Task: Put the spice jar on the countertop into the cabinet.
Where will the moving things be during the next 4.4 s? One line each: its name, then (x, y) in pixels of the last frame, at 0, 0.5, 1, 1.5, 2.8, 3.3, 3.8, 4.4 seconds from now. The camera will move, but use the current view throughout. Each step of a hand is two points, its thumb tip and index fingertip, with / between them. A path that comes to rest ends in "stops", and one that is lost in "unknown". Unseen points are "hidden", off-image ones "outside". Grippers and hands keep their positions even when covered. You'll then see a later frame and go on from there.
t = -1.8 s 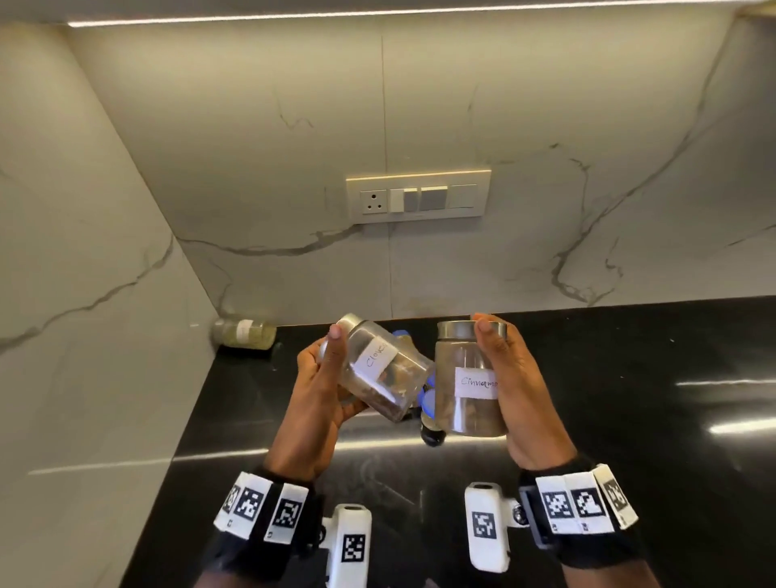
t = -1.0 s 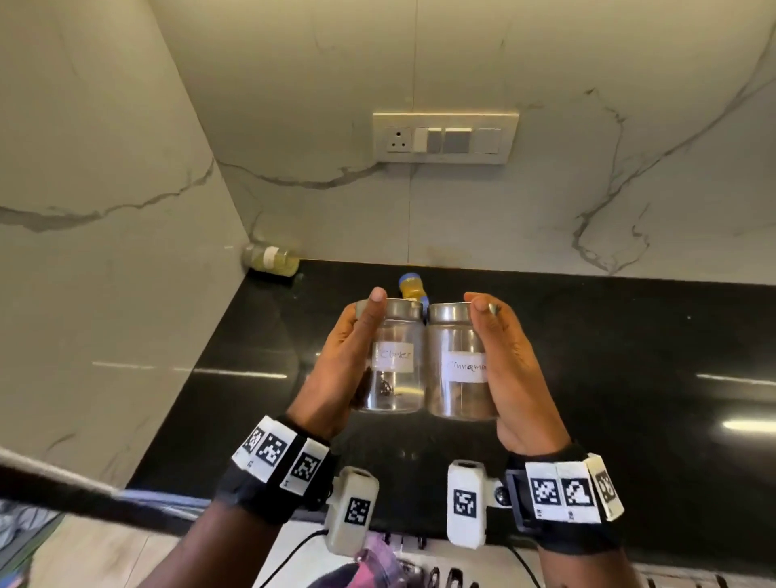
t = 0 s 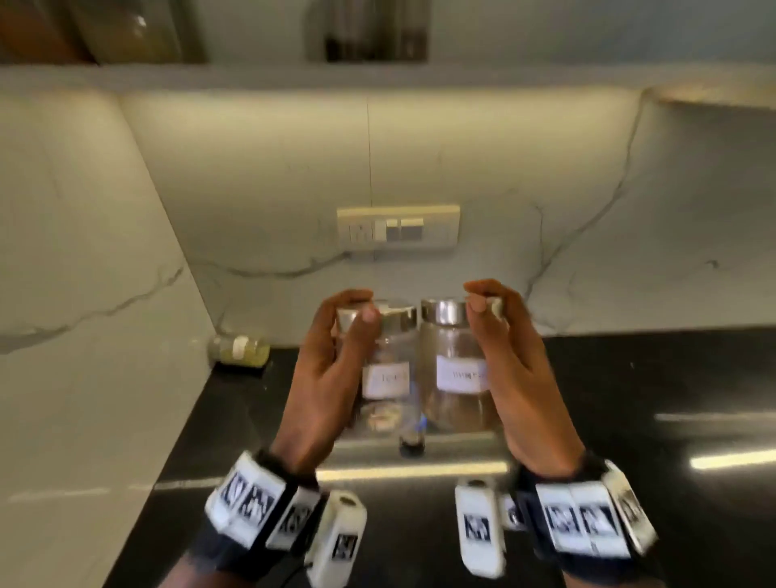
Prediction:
steel-lidded glass jar labelled cloves: (382, 369) outside (340, 15) (337, 8) (339, 18) stops
steel-lidded glass jar labelled cinnamon: (458, 365) outside (413, 22) (406, 15) stops
steel-lidded glass jar of green seeds: (240, 352) (240, 352) (240, 352) (240, 352) (240, 352) hidden hidden (301, 257)
left hand: (367, 307)/(373, 300) outside outside (323, 27)/(334, 9) unknown
right hand: (479, 304)/(468, 293) outside outside (394, 36)/(386, 44) unknown

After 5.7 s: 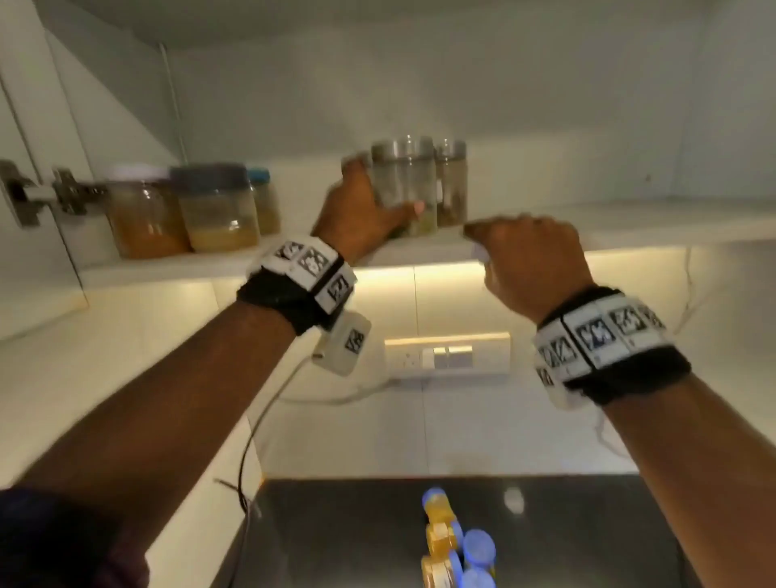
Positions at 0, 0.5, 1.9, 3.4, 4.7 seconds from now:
steel-lidded glass jar of green seeds: (405, 187) hidden hidden hidden (372, 195)
small blue-lidded jar of brown powder: (441, 572) (441, 572) outside (571, 577) (695, 183)
small blue-lidded jar of beige powder: (478, 581) (478, 581) outside (629, 582) (758, 173)
left hand: (424, 203)/(376, 158) (415, 538)/(410, 506) outside outside/(561, 538) (684, 158)/(668, 149)
right hand: (490, 256)/(468, 237) (484, 511)/(475, 486) outside outside/(617, 548) (743, 159)/(717, 156)

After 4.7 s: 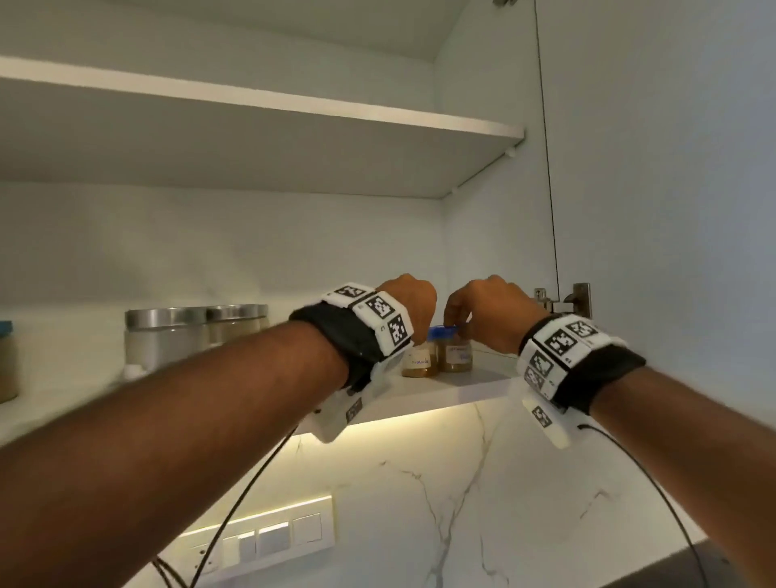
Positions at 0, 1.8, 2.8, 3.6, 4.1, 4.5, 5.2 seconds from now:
small blue-lidded jar of brown powder: (420, 355) (430, 340) stops
left hand: (423, 327)/(415, 318) outside outside outside outside outside outside
right hand: (461, 330)/(447, 326) (374, 585)/outside outside outside outside outside outside

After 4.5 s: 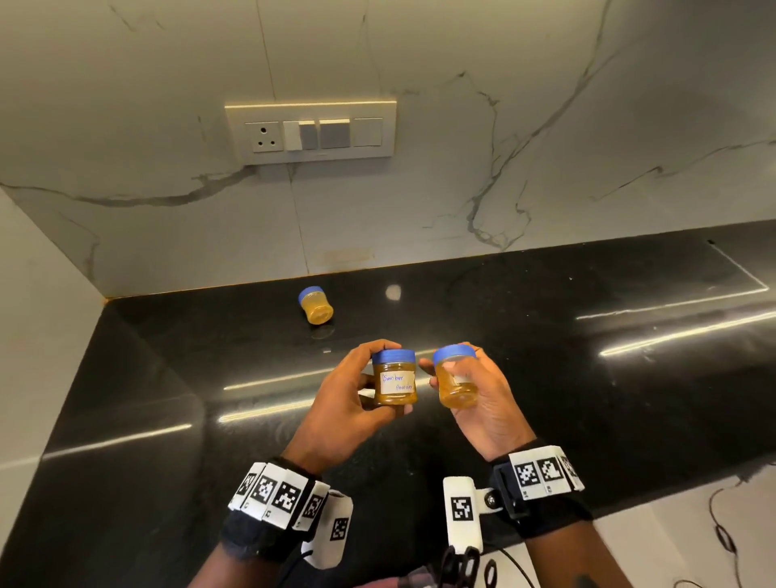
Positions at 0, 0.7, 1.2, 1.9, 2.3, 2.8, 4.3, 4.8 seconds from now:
small blue-lidded jar of sambar powder: (394, 377) (458, 357) outside outside outside outside hidden hidden
small blue-lidded jar of orange powder: (456, 376) (523, 345) hidden outside outside outside hidden hidden
left hand: (410, 408)/(397, 348) (477, 391)/(465, 324) outside outside outside outside unknown
right hand: (448, 363)/(450, 345) (517, 326)/(506, 319) unknown

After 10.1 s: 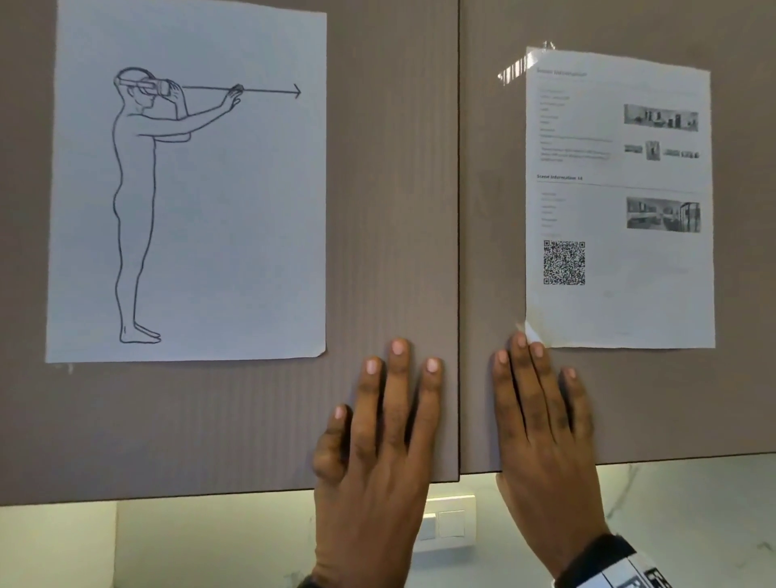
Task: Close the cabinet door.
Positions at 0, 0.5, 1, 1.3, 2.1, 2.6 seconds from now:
cabinet door with a line drawing of a person: (230, 236) (222, 237) (199, 210) stops
cabinet door with a printed QR code sheet: (624, 230) (614, 231) (622, 224) (616, 228) (594, 232) (594, 232)
left hand: (403, 418)/(415, 365) (391, 419)/(411, 360) (398, 441)/(412, 365) (402, 441)/(413, 364) (412, 423)/(422, 360) (381, 428)/(409, 365)
right hand: (519, 413)/(509, 359) (525, 416)/(509, 359) (536, 420)/(511, 361) (529, 428)/(512, 360) (529, 429)/(515, 359) (539, 421)/(506, 360)

